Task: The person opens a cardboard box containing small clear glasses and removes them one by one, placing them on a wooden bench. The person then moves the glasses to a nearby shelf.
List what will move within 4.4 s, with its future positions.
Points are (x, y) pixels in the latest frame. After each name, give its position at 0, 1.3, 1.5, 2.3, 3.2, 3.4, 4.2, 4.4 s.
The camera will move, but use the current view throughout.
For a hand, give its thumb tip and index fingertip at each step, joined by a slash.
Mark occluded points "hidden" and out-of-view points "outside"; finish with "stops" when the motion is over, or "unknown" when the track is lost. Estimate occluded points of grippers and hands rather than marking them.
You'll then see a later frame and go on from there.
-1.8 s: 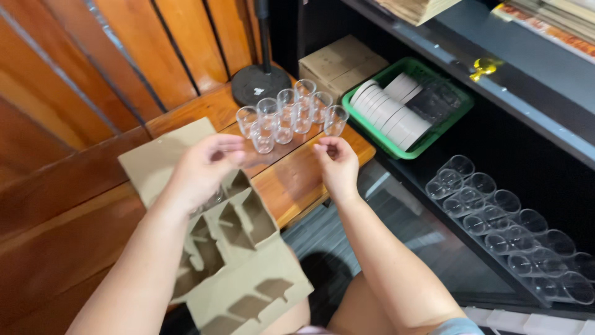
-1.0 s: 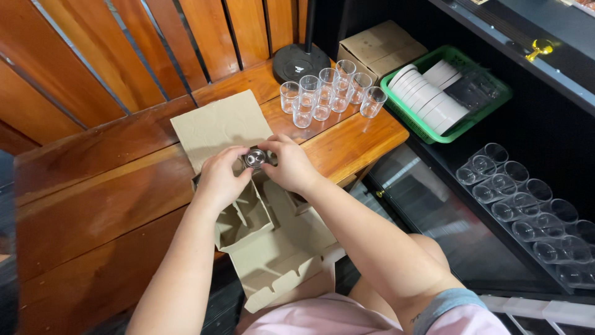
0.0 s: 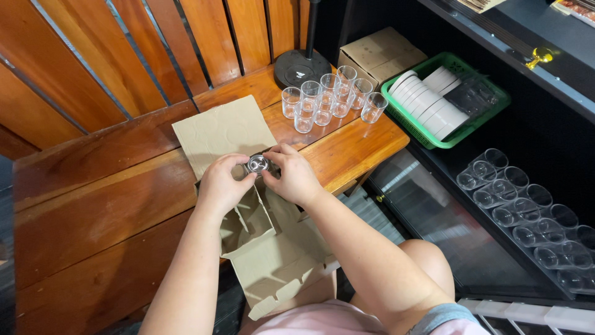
small clear glass: (258, 165) (258, 163) (257, 164) (262, 140) (318, 133) (333, 134) (353, 115) (353, 116)
left hand: (254, 182)/(249, 167) (253, 181)/(248, 165) (252, 180)/(248, 166) (259, 154)/(250, 132) (329, 151)/(311, 128) (343, 152)/(329, 128) (367, 131)/(347, 118) (370, 130)/(348, 116)
right hand: (264, 178)/(263, 162) (257, 181)/(265, 164) (258, 181)/(264, 164) (264, 154)/(272, 132) (322, 159)/(337, 134) (334, 156)/(347, 136) (353, 135)/(364, 120) (354, 132)/(365, 119)

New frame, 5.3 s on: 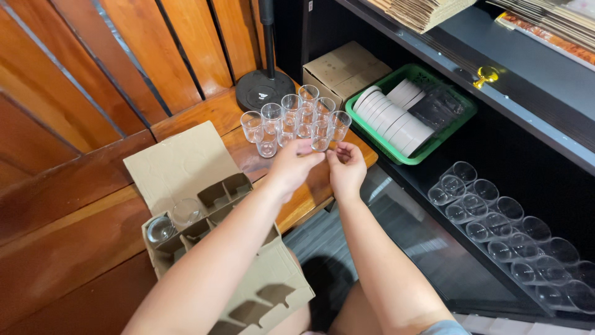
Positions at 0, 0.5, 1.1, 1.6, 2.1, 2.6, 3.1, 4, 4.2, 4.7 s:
small clear glass: (186, 213) (186, 211) (186, 209) (185, 208) (185, 206) (217, 172) (285, 163) (303, 143) stops
left hand: (327, 157)/(311, 145) (174, 200)/(164, 185) (184, 228)/(176, 207) (187, 233)/(180, 211) (186, 226)/(175, 203) (218, 198)/(209, 166) (288, 184)/(279, 157) (313, 161)/(297, 148) (312, 159)/(298, 146) (316, 156)/(302, 145)
right hand: (329, 152)/(340, 144) (258, 165)/(260, 158) (201, 211)/(193, 199) (199, 221)/(193, 204) (191, 222)/(188, 195) (220, 198)/(225, 161) (277, 189)/(294, 150) (299, 166)/(313, 146) (297, 164)/(313, 144) (299, 160)/(316, 145)

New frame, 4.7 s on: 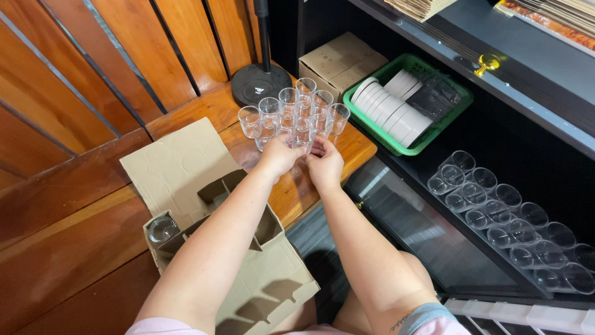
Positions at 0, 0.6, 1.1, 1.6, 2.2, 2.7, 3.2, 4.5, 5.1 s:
small clear glass: (162, 230) (162, 230) (162, 230) (161, 228) (160, 227) (162, 224) (145, 207) (279, 147) (280, 147)
left hand: (315, 150)/(299, 139) (258, 202)/(249, 169) (153, 236)/(142, 222) (160, 246)/(150, 229) (168, 249)/(151, 226) (168, 248)/(155, 224) (152, 227)/(140, 208) (292, 165)/(280, 148) (283, 163)/(275, 155)
right hand: (297, 154)/(314, 138) (301, 153)/(305, 152) (227, 186)/(225, 181) (179, 231)/(170, 221) (171, 240)/(165, 219) (164, 248)/(165, 226) (145, 225)/(153, 194) (278, 169)/(290, 147) (279, 165)/(291, 148)

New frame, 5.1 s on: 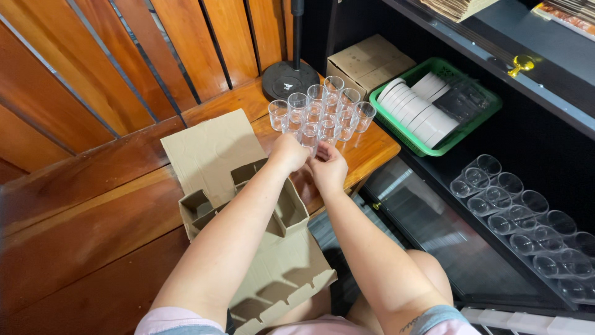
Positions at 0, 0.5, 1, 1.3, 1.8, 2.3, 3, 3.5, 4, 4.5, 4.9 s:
cardboard box with dividers: (244, 209) (244, 209) (246, 218) (245, 218) (242, 221) (240, 212) (238, 211) (244, 207) (243, 216) (246, 221) (268, 225)
left hand: (311, 156)/(303, 149) (308, 170)/(294, 155) outside outside (239, 293)/(212, 253) (221, 251)/(207, 239) (194, 206)/(174, 199) (158, 148)/(177, 153) (202, 218)/(195, 204) (217, 243)/(214, 234) (244, 265)/(246, 250)
right hand: (306, 158)/(318, 143) (320, 180)/(326, 171) (335, 295)/(333, 286) (330, 290)/(326, 287) (303, 254)/(300, 231) (284, 220)/(287, 207) (284, 220)/(289, 215) (267, 274)/(272, 280) (262, 278)/(270, 278) (264, 286)/(278, 275) (309, 279)/(315, 268)

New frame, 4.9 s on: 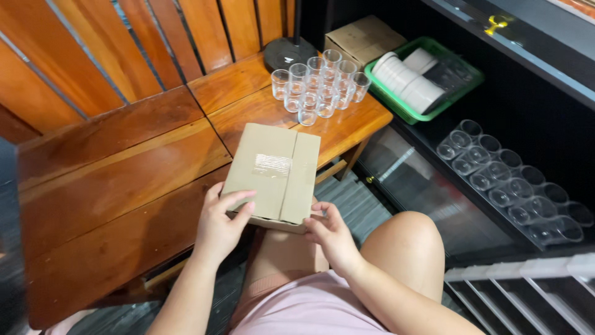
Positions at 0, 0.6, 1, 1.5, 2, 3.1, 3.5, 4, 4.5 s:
cardboard box with dividers: (273, 176) (329, 166) (342, 165) (361, 107) (354, 16) (365, 19) (367, 22) stops
left hand: (252, 211)/(253, 199) (310, 215)/(310, 184) (323, 211)/(322, 181) (331, 157)/(327, 123) (321, 56)/(319, 25) (341, 31)/(346, 8) (340, 36)/(346, 11) (342, 43)/(342, 21) (333, 152)/(336, 143)
right hand: (310, 225)/(315, 216) (367, 214)/(366, 205) (365, 223)/(379, 207) (375, 182)/(389, 165) (351, 83)/(369, 71) (368, 54)/(371, 53) (366, 51)/(369, 51) (375, 64)/(373, 59) (385, 169)/(382, 165)

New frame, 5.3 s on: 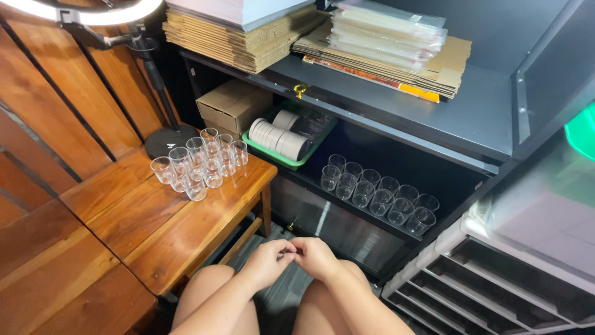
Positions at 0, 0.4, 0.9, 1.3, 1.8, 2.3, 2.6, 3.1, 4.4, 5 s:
small clear glass: (195, 187) (195, 187) (195, 187) (195, 187) (195, 187) (195, 187) (195, 187) (195, 187) (194, 195) (256, 91)
left hand: (293, 260)/(297, 257) (275, 270)/(278, 255) (277, 250)/(283, 239) (277, 250)/(279, 239) (279, 254)/(281, 242) (279, 254)/(282, 243) (275, 248)/(277, 237) (188, 196)/(181, 190) (201, 203)/(183, 190) (257, 106)/(242, 87)
right hand: (290, 260)/(290, 261) (272, 261)/(269, 258) (280, 242)/(273, 238) (275, 242)/(269, 239) (278, 245)/(271, 240) (279, 247)/(272, 241) (272, 241)/(268, 236) (216, 206)/(220, 196) (197, 208)/(205, 192) (256, 110)/(269, 96)

